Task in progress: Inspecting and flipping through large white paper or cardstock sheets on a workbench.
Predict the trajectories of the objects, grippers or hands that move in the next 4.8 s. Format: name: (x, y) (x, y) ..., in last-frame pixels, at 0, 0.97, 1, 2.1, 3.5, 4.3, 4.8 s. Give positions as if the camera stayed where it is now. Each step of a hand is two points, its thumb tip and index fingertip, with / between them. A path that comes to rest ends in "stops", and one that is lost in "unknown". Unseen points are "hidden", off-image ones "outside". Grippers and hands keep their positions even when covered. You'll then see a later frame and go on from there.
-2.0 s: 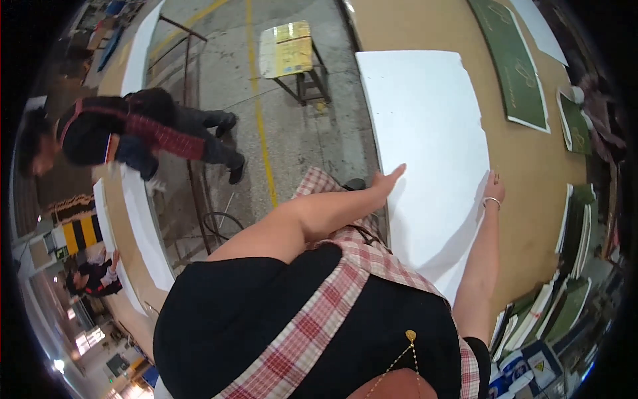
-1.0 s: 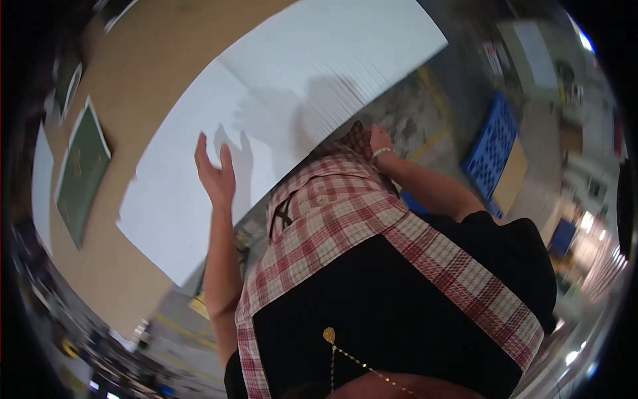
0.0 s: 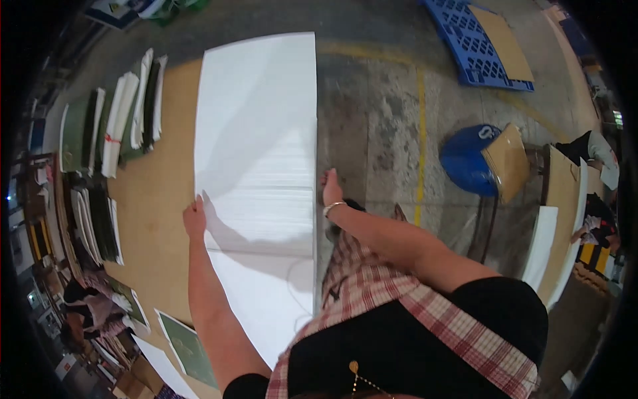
left hand: (198, 196)/(195, 206) (226, 213)/(215, 198) (238, 218)/(230, 199) outside (478, 380)/(495, 373) (474, 381)/(491, 375) (472, 378)/(489, 372)
right hand: (330, 164)/(321, 170) (393, 220)/(396, 219) (403, 229)/(406, 229) (414, 256)/(416, 255) (415, 254)/(416, 251) (414, 257)/(414, 256) (411, 257)/(411, 256)

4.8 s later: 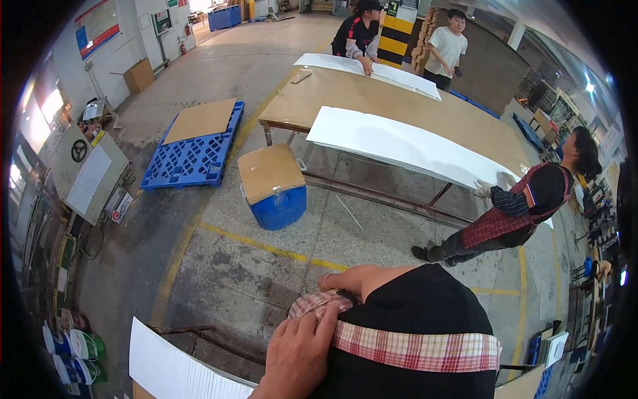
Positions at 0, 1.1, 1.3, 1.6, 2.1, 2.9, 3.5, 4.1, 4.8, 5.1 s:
left hand: (324, 335)/(336, 304) (320, 329)/(332, 300) (321, 331)/(332, 300) (321, 332)/(331, 302) (322, 332)/(334, 302) (322, 331)/(333, 301) (320, 328)/(331, 298) (316, 328)/(327, 298) stops

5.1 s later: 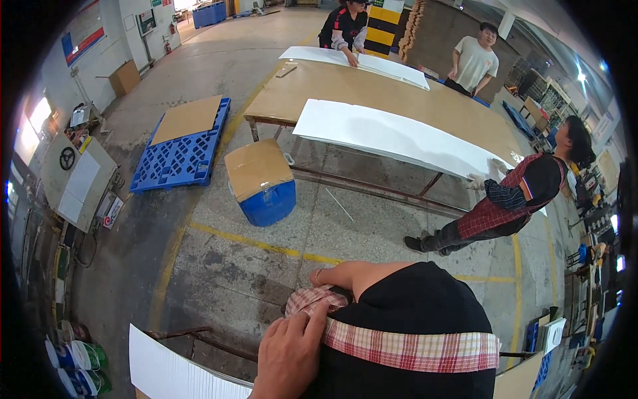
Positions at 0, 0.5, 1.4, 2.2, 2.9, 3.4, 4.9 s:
left hand: (316, 334)/(326, 303) (318, 333)/(326, 301) (312, 329)/(320, 299) (251, 386)/(229, 387) outside outside (354, 372)/(331, 390)
right hand: (315, 287)/(316, 282) (315, 286)/(316, 282) (314, 285)/(314, 281) (321, 269)/(322, 266) (264, 383)/(261, 383) (251, 387)/(235, 387) (259, 365)/(246, 367)

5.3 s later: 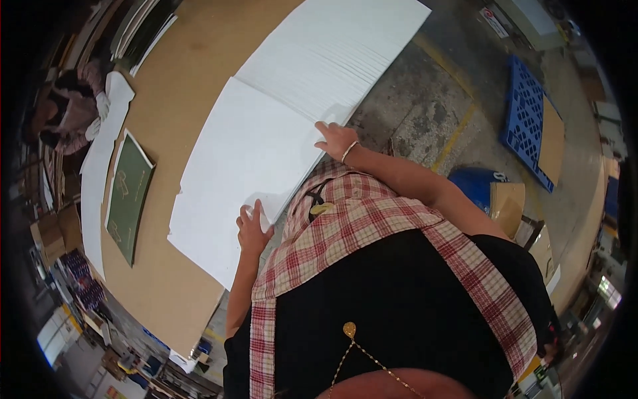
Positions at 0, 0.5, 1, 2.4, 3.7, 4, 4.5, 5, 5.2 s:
stack of white sheets with green printed undersides: (244, 175) (249, 170) (257, 165) (271, 139) (238, 178) (257, 145) (237, 161) (258, 145) (255, 145)
left hand: (268, 229)/(257, 200) (269, 226)/(258, 196) (279, 210)/(261, 190) (289, 207)/(268, 174) (297, 208)/(274, 181) (285, 213)/(262, 183) (281, 218)/(258, 190) stops
right hand: (318, 144)/(320, 125) (320, 147)/(319, 125) (359, 97)/(365, 89) (327, 120)/(322, 114) (300, 162)/(289, 141) (329, 125)/(324, 114) (306, 140)/(301, 116) (322, 127)/(321, 121) (318, 123)/(319, 116)

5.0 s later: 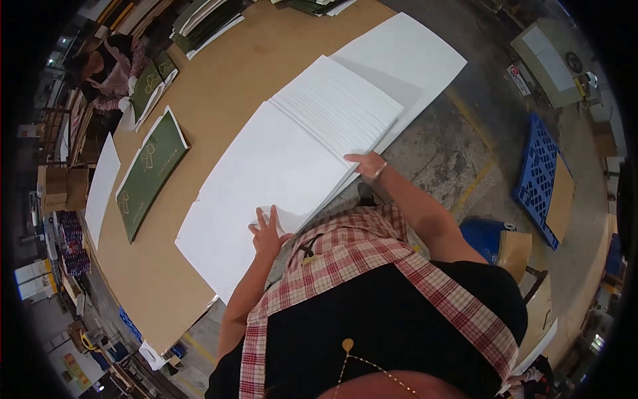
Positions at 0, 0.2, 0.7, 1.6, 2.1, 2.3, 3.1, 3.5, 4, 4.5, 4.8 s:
stack of white sheets with green printed undersides: (284, 165) (282, 164) (271, 171) (273, 168) (252, 187) (270, 171) (280, 165) stops
left hand: (291, 238)/(273, 206) (290, 238)/(272, 207) (281, 243)/(264, 214) (275, 246)/(257, 216) (274, 249)/(257, 220) (272, 249)/(255, 220) stops
right hand: (346, 159)/(345, 153) (343, 155)/(345, 148) (336, 168)/(340, 147) (347, 162)/(339, 148) (310, 184)/(301, 163) (343, 160)/(341, 140) (343, 154)/(341, 146) (361, 145)/(360, 150) stops

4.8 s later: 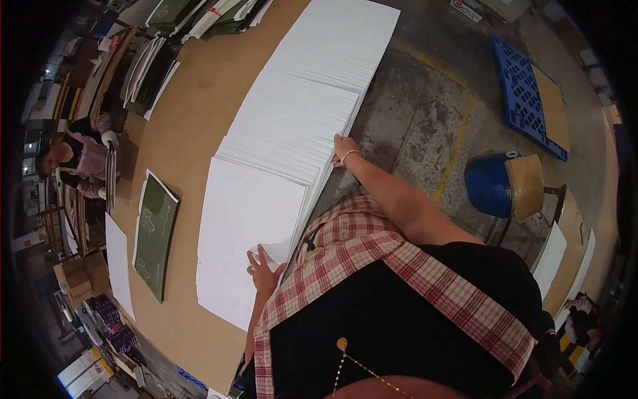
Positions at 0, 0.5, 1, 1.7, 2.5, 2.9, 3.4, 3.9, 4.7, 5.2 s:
stack of white sheets with green printed undersides: (264, 183) (263, 182) (264, 178) (259, 188) (259, 188) (262, 191) (262, 190) (265, 192) (250, 207) (264, 200)
left hand: (283, 267)/(258, 247) (282, 268)/(261, 245) (267, 248)/(248, 228) (282, 225)/(251, 196) (285, 227)/(253, 199) (288, 228)/(257, 199) (280, 223)/(257, 199) (220, 158)/(207, 159) (247, 237)/(218, 231) (265, 225)/(238, 232)
right hand: (333, 136)/(334, 145) (334, 135)/(333, 149) (334, 106)/(337, 97) (324, 117)/(330, 112) (322, 105)/(329, 100) (328, 105)/(333, 105) (334, 98)/(339, 89) (355, 132)/(341, 132) (324, 128)/(327, 116) (331, 114)/(336, 100)

